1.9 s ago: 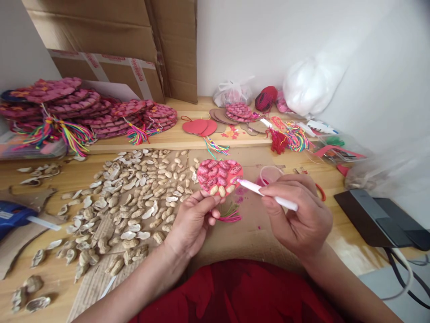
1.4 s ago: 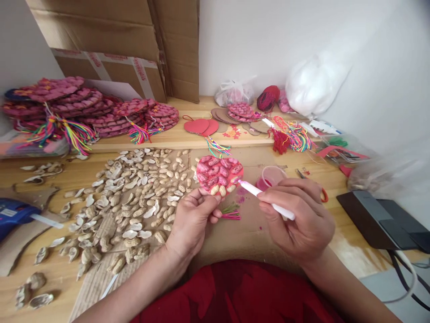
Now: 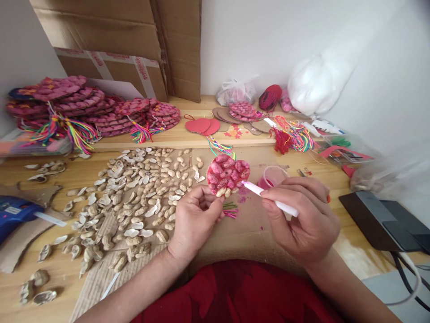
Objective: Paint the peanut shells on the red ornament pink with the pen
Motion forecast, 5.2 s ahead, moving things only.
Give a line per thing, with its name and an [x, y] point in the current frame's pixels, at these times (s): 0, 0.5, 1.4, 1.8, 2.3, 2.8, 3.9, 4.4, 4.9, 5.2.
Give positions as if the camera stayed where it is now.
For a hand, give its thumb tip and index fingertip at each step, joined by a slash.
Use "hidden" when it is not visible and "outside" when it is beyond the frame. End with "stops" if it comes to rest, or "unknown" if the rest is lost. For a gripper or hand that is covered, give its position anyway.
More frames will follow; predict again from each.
white paint pen: [270, 198] [276, 195] [281, 177] [279, 178] [295, 176] [283, 191] [276, 195] [280, 195] [276, 194] [272, 196]
right hand: [264, 201]/[264, 199] [271, 196]/[272, 193] [279, 174]/[280, 174] [276, 174]/[277, 174] [296, 172]/[296, 171] [280, 193]/[280, 187] [271, 197]/[272, 192] [273, 197]/[274, 190] [274, 196]/[275, 190] [270, 199]/[270, 192]

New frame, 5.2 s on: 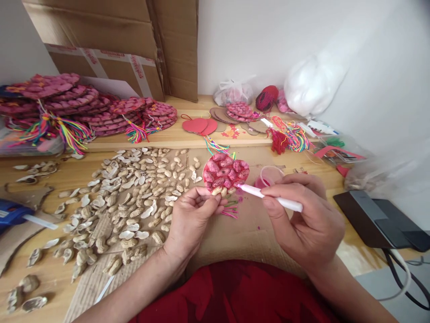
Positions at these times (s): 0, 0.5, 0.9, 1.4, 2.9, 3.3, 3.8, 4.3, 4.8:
white paint pen: [269, 196] [263, 200] [260, 203] [260, 201] [281, 190] [283, 189] [277, 190] [280, 189] [303, 183]
right hand: [267, 199]/[267, 192] [258, 203]/[258, 197] [255, 206]/[256, 200] [256, 203]/[257, 199] [276, 192]/[278, 186] [279, 190]/[279, 185] [276, 192]/[275, 186] [275, 192]/[275, 187] [300, 181]/[301, 178]

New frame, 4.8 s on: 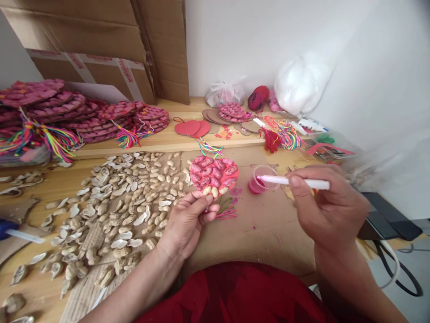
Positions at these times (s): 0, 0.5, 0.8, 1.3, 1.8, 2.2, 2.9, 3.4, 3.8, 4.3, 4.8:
white paint pen: [293, 181] [271, 177] [277, 177] [266, 191] [263, 193] [260, 195] [257, 196] [259, 195] [262, 192] [265, 192] [260, 192]
right hand: [290, 180]/[291, 177] [266, 175]/[268, 175] [277, 173]/[279, 172] [265, 195]/[264, 186] [260, 198]/[259, 190] [258, 199]/[255, 193] [257, 199]/[254, 195] [259, 197]/[256, 192] [261, 194]/[259, 189] stops

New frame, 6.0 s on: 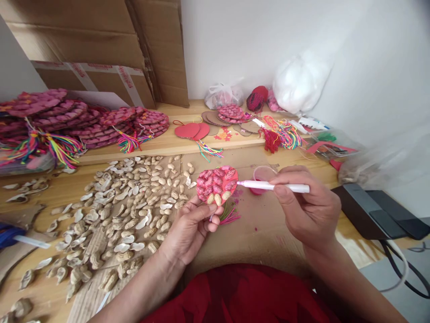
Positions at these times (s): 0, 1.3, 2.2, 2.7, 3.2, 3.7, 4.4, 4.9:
round red peanut-shell ornament: [217, 184] [215, 182] [212, 182] [210, 181] [210, 180] [213, 180] stops
white paint pen: [273, 186] [274, 188] [263, 196] [253, 204] [257, 200] [252, 205] stops
right hand: [276, 188]/[273, 183] [273, 192]/[271, 186] [260, 198]/[259, 194] [253, 207]/[251, 203] [254, 204]/[252, 201] [250, 210]/[248, 205] stops

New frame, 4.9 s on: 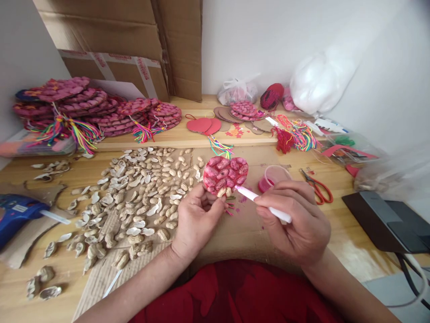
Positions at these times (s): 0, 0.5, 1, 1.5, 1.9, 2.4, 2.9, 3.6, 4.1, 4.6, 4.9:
round red peanut-shell ornament: [225, 175] [221, 174] [217, 172] [217, 172] [217, 173] [218, 173] [221, 173] [227, 174] stops
white paint pen: [263, 203] [263, 203] [304, 182] [289, 178] [284, 176] [284, 176] [293, 176] [272, 201] [271, 202] [270, 204] [267, 206]
left hand: [228, 195]/[224, 191] [228, 194]/[220, 190] [224, 191]/[216, 186] [227, 194]/[218, 187] [227, 193]/[217, 187] [227, 194]/[218, 186] [228, 194]/[220, 190] [229, 196]/[225, 193] [230, 196]/[226, 192] [229, 196]/[225, 194] [229, 195]/[223, 193]
right hand: [261, 209]/[259, 203] [263, 206]/[261, 200] [306, 183]/[305, 180] [289, 173]/[289, 175] [282, 174]/[282, 173] [281, 174]/[280, 173] [291, 172]/[291, 171] [269, 205]/[268, 198] [266, 205]/[264, 198] [265, 208]/[264, 202] [263, 209]/[262, 204]

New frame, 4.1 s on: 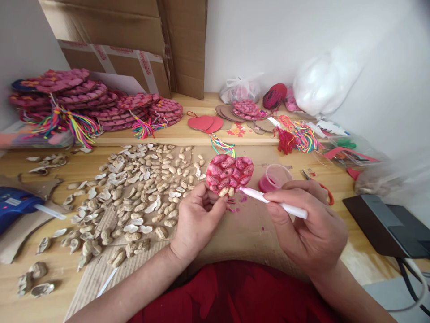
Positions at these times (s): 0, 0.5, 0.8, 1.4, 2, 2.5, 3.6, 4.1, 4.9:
white paint pen: [273, 202] [272, 205] [270, 206] [264, 206] [267, 206] [263, 207] [263, 207] [265, 205] [265, 204]
right hand: [268, 205]/[267, 198] [267, 208]/[267, 202] [265, 209]/[265, 204] [262, 211]/[260, 204] [263, 209]/[261, 204] [260, 211]/[258, 204] [259, 211]/[258, 205] [261, 209]/[259, 204] [263, 207]/[261, 202]

